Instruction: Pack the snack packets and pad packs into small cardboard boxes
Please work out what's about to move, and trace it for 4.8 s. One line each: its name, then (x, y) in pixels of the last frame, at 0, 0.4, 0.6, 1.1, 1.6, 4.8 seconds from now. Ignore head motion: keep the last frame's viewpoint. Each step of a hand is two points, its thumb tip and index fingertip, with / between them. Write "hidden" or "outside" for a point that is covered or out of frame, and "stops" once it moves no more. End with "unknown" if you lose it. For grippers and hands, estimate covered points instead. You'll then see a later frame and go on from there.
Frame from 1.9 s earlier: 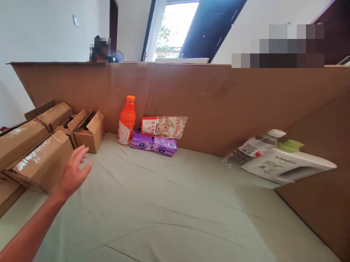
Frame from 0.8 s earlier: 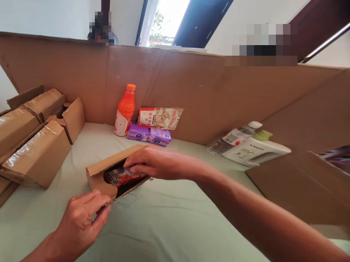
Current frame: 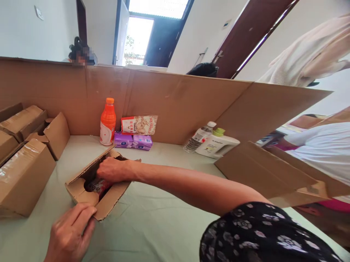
small cardboard box with torn flaps: (100, 186) (102, 185) (104, 182) (92, 171) (89, 163) (80, 158)
red snack packet: (97, 186) (94, 185) (101, 176) (138, 130) (129, 136) (137, 135)
left hand: (92, 214)/(98, 213) (93, 212)/(98, 210) (92, 212)/(97, 210) (83, 189)/(83, 191) (70, 180)/(74, 182) unknown
right hand: (105, 180)/(101, 181) (102, 173)/(102, 177) (115, 162)/(112, 166) (149, 125)/(145, 128) (130, 144)/(127, 144) (135, 172)/(131, 168)

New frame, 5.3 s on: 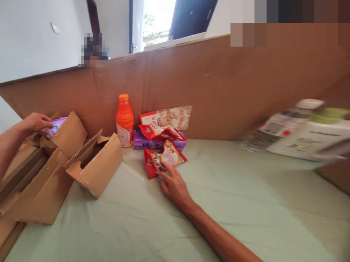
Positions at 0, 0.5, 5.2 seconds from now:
purple pad pack: (57, 126) (62, 115) (133, 163)
left hand: (57, 121)/(53, 123) (45, 126)/(40, 116) unknown
right hand: (160, 178)/(154, 172) (160, 172)/(157, 163) (193, 169)/(198, 166)

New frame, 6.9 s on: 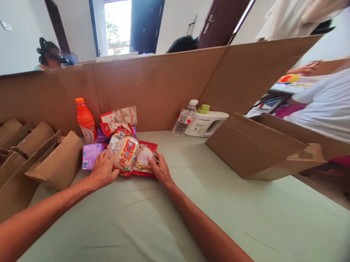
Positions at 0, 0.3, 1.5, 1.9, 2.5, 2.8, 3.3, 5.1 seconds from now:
small cardboard box with torn flaps: (57, 162) (57, 162) (107, 248) (116, 213) (122, 213) (126, 212) (124, 222) (125, 228)
large red and clear rice cracker bag: (124, 152) (119, 158) (119, 158) (119, 158) (119, 158) (117, 160) (115, 165) (199, 227)
left hand: (118, 167)/(119, 153) (103, 177)/(104, 159) outside/(56, 253) (91, 234)/(85, 213) (78, 233)/(86, 214) (89, 232)/(100, 231) (89, 235)/(103, 230) (104, 230)/(112, 234)

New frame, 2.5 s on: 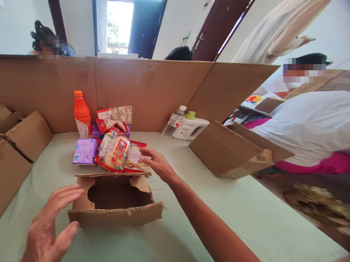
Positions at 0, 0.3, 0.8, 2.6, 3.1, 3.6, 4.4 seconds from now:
small cardboard box with torn flaps: (116, 200) (120, 199) (118, 209) (119, 214) (116, 214) (105, 221) (107, 213)
large red and clear rice cracker bag: (114, 151) (110, 154) (108, 158) (197, 190) (204, 201) (102, 211) (105, 207)
left hand: (72, 220)/(81, 201) (83, 219)/(94, 218) (83, 222)/(98, 216) (99, 215)/(107, 219) (83, 230)/(81, 211) (73, 211)/(57, 171) (66, 201)/(67, 183)
right hand: (139, 157)/(137, 151) (119, 143)/(121, 140) (117, 151)/(118, 143) (195, 169)/(195, 163) (195, 178)/(195, 174) (126, 210)/(117, 198) (135, 210)/(121, 205)

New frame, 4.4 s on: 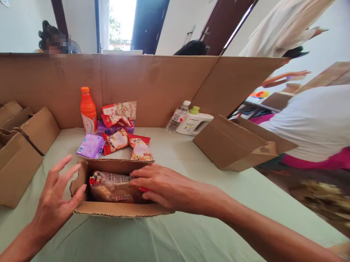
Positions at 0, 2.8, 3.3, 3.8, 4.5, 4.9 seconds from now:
small cardboard box with torn flaps: (118, 193) (139, 181) (136, 182) (255, 189) (262, 131) (243, 130)
small open cardboard box: (240, 144) (55, 106) (65, 181) stops
left hand: (80, 183)/(81, 167) (114, 208)/(114, 184) (106, 204)/(108, 182) (168, 204)/(183, 183) (221, 135)/(219, 128) (197, 175)/(204, 160)
right hand: (143, 192)/(129, 189) (97, 124)/(96, 121) (112, 157)/(105, 145) (249, 224)/(233, 185) (245, 148)/(256, 139) (234, 138)/(242, 138)

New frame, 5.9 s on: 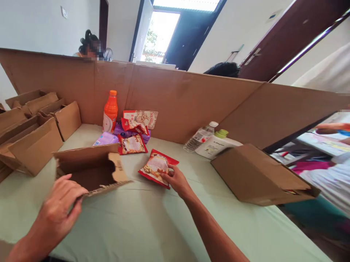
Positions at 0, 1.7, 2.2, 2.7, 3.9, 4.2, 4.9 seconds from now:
small open cardboard box: (92, 173) (142, 190) (136, 187) (124, 174) (125, 174) (126, 177) (132, 177)
red snack packet: (158, 168) (173, 167) (130, 166) (127, 167) (125, 173) (128, 181) (130, 179)
left hand: (78, 195)/(87, 195) (112, 197)/(109, 204) (112, 195)/(109, 200) (109, 194)/(106, 200) (107, 165)/(108, 170) (117, 171)/(118, 175) (105, 186)/(105, 169)
right hand: (162, 175)/(164, 168) (181, 164)/(194, 171) (142, 159)/(149, 165) (140, 171)/(157, 181) (164, 184)/(158, 189) (163, 189)/(154, 189) (158, 201)/(152, 180)

